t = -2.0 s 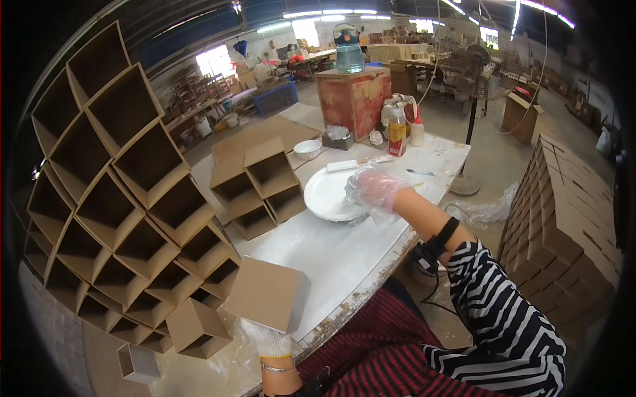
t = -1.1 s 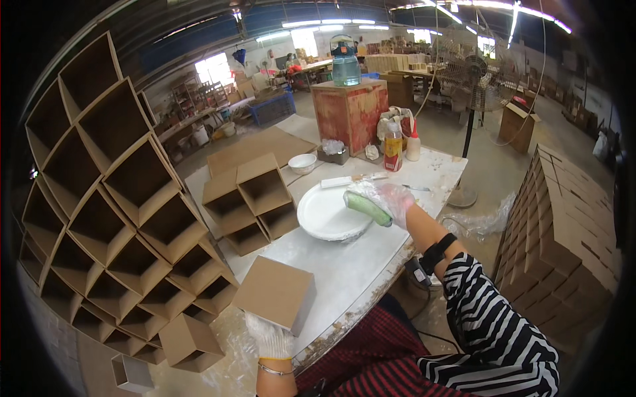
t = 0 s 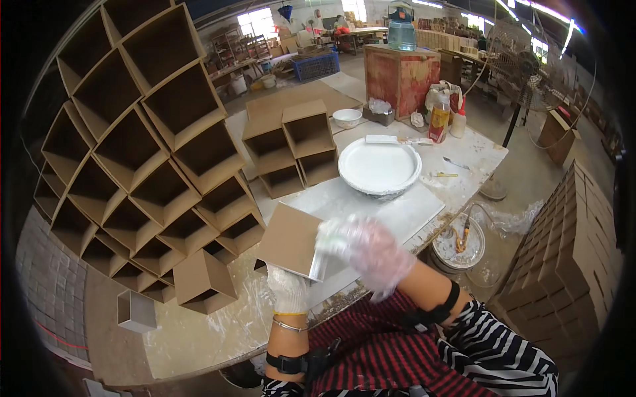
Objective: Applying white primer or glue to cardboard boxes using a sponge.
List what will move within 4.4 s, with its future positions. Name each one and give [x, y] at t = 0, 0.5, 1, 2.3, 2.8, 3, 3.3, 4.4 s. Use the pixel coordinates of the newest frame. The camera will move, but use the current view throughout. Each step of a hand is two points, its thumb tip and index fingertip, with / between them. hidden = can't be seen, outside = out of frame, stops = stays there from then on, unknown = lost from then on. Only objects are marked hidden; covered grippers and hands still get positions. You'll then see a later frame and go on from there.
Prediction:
small open cardboard box: [293, 243] [297, 249] [302, 256] [315, 267] [316, 270] [306, 271] [288, 265] [297, 270]
green sponge: [336, 241] [340, 230] [315, 271] [282, 230] [274, 246] [288, 215] [310, 284] [289, 241]
left hand: [264, 245]/[284, 226] [265, 247]/[286, 229] [274, 246]/[297, 229] [282, 251]/[301, 240] [284, 263]/[298, 251] [273, 260]/[289, 247] [265, 258]/[277, 242] [254, 249]/[277, 235]
right hand: [341, 266]/[321, 245] [346, 254]/[323, 247] [330, 272]/[305, 273] [305, 256]/[270, 256] [291, 262]/[265, 256] [301, 231]/[275, 227] [325, 304]/[304, 297] [303, 263]/[284, 257]

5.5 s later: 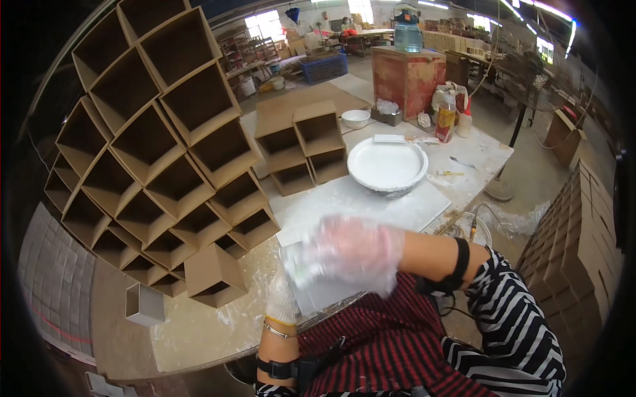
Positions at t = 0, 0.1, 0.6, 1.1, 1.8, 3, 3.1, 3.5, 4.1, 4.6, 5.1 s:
small open cardboard box: [320, 275] [323, 272] [326, 278] [320, 253] [291, 250] [280, 258] [274, 251] [255, 255] [255, 255] [261, 259] [270, 261]
green sponge: [306, 264] [302, 217] [328, 224] [308, 299] [323, 217] [282, 223] [273, 273] [275, 267] [263, 282] [291, 253] [297, 272]
left hand: [281, 258]/[300, 249] [282, 261]/[298, 252] [289, 261]/[307, 247] [290, 254]/[311, 241] [314, 249]/[299, 228] [299, 254]/[289, 237] [293, 251]/[288, 237] [287, 251]/[272, 235] [292, 259]/[276, 240] [287, 254]/[272, 237] [304, 254]/[273, 229]
right hand: [326, 270]/[301, 270] [315, 237]/[291, 232] [321, 213]/[300, 204] [329, 308]/[306, 303] [320, 215]/[299, 204] [298, 282]/[259, 259] [290, 287]/[255, 278] [298, 285]/[265, 277] [286, 293]/[257, 291] [296, 258]/[272, 251] [309, 287]/[295, 278]

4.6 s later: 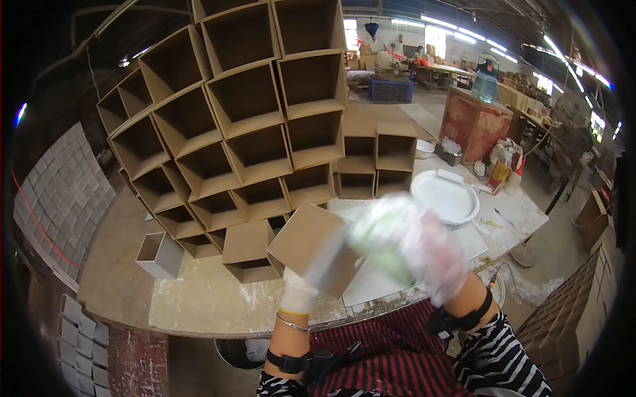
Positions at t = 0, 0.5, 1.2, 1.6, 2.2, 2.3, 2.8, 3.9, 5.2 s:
small open cardboard box: [314, 248] [330, 252] [347, 259] [345, 255] [331, 255] [331, 252] [333, 256] [346, 269] [356, 265]
green sponge: [378, 246] [358, 269] [345, 254] [334, 276] [381, 264] [389, 254] [389, 241] [351, 258] [362, 204]
left hand: [342, 251]/[331, 231] [365, 254]/[343, 224] [350, 258]/[362, 237] [335, 245]/[354, 232] [314, 243]/[335, 229] [316, 241]/[336, 228] [307, 243]/[325, 230] [333, 252]/[350, 243] [329, 249]/[344, 240]
right hand: [380, 252]/[361, 240] [367, 285]/[352, 273] [360, 282]/[335, 271] [355, 276]/[333, 270] [384, 291]/[368, 284] [384, 278]/[372, 269] [393, 268]/[374, 263] [367, 287]/[338, 270] [356, 225]/[338, 212]

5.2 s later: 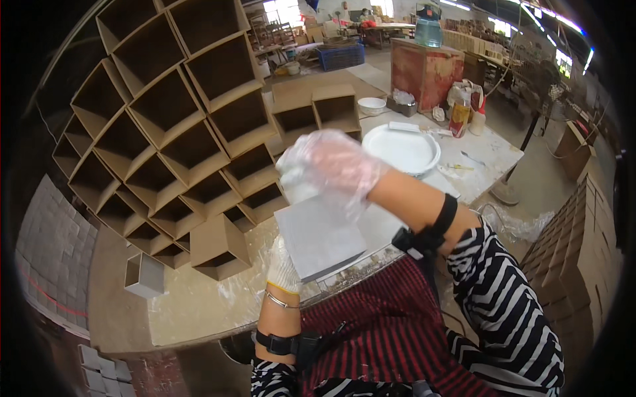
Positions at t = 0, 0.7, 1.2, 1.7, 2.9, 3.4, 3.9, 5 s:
small open cardboard box: [320, 238] [294, 225] [300, 213] [311, 220] [275, 238] [304, 232] [304, 232] [322, 243]
green sponge: [300, 177] [349, 183] [362, 206] [361, 208] [362, 217] [369, 223] [366, 200] [304, 204]
left hand: [289, 228]/[303, 216] [261, 225]/[274, 209] [255, 226]/[271, 201] [260, 226]/[281, 205] [241, 238]/[256, 214] [270, 234]/[284, 218] [268, 230]/[284, 214] [295, 231]/[312, 217]
right hand: [298, 199]/[278, 190] [349, 181]/[328, 163] [371, 182]/[358, 164] [374, 188]/[355, 169] [366, 212]/[359, 183] [371, 210]/[363, 185] [365, 176]/[355, 170] [316, 233]/[288, 226]

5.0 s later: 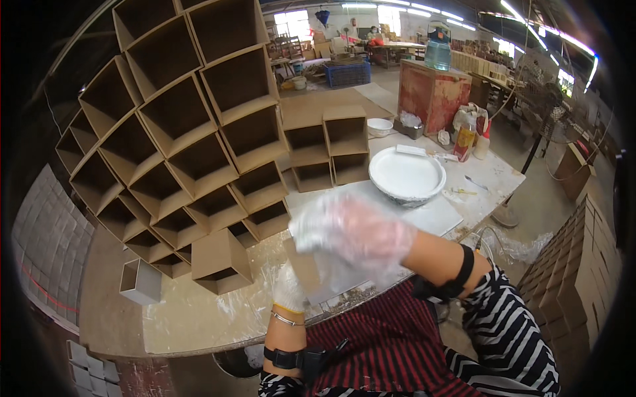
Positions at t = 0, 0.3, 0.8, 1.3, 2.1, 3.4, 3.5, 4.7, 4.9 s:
small open cardboard box: [326, 263] [322, 252] [323, 267] [327, 263] [305, 266] [329, 263] [329, 262] [304, 259] [304, 258]
green sponge: [313, 226] [307, 283] [299, 259] [311, 213] [407, 181] [318, 221] [318, 231] [355, 249] [344, 262]
left hand: [299, 250]/[316, 236] [302, 250]/[318, 236] [308, 258]/[320, 240] [303, 260]/[304, 246] [298, 265]/[294, 248] [295, 251]/[309, 239] [299, 252]/[312, 239] [263, 244]/[288, 234] [268, 243]/[293, 231]
right hand: [324, 255]/[296, 247] [321, 287]/[301, 284] [308, 272]/[290, 262] [315, 236]/[298, 213] [408, 186]/[403, 180] [329, 257]/[305, 245] [328, 258]/[304, 247] [357, 272]/[337, 261] [352, 271]/[331, 259]

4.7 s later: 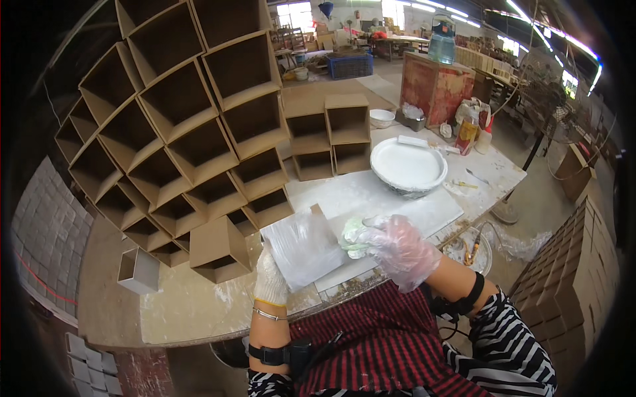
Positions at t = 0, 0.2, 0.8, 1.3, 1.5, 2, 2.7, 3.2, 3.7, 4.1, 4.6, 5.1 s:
small open cardboard box: [303, 248] [304, 247] [327, 257] [316, 259] [320, 260] [334, 259] [323, 254] [316, 255] [320, 250] [340, 264] [327, 255] [330, 245]
green sponge: [356, 237] [344, 251] [339, 191] [344, 206] [339, 207] [303, 205] [305, 296] [320, 257] [319, 285] [345, 198] [335, 233] [309, 311]
left hand: [262, 232]/[288, 222] [267, 231]/[293, 219] [283, 237]/[308, 233] [274, 239]/[301, 229] [276, 239]/[302, 233] [303, 236]/[321, 229] [294, 241]/[314, 236] [280, 239]/[302, 230] [280, 241]/[311, 234] [313, 251]/[323, 242] [309, 242]/[319, 227] [305, 241]/[322, 235]
right hand: [357, 262]/[337, 250] [352, 260]/[331, 247] [343, 210]/[328, 199] [347, 225]/[331, 213] [345, 229]/[327, 220] [318, 236]/[290, 222] [325, 297]/[299, 293] [335, 269]/[314, 264] [334, 279]/[308, 273] [337, 193]/[323, 172] [335, 233]/[319, 220] [327, 310]/[296, 299]

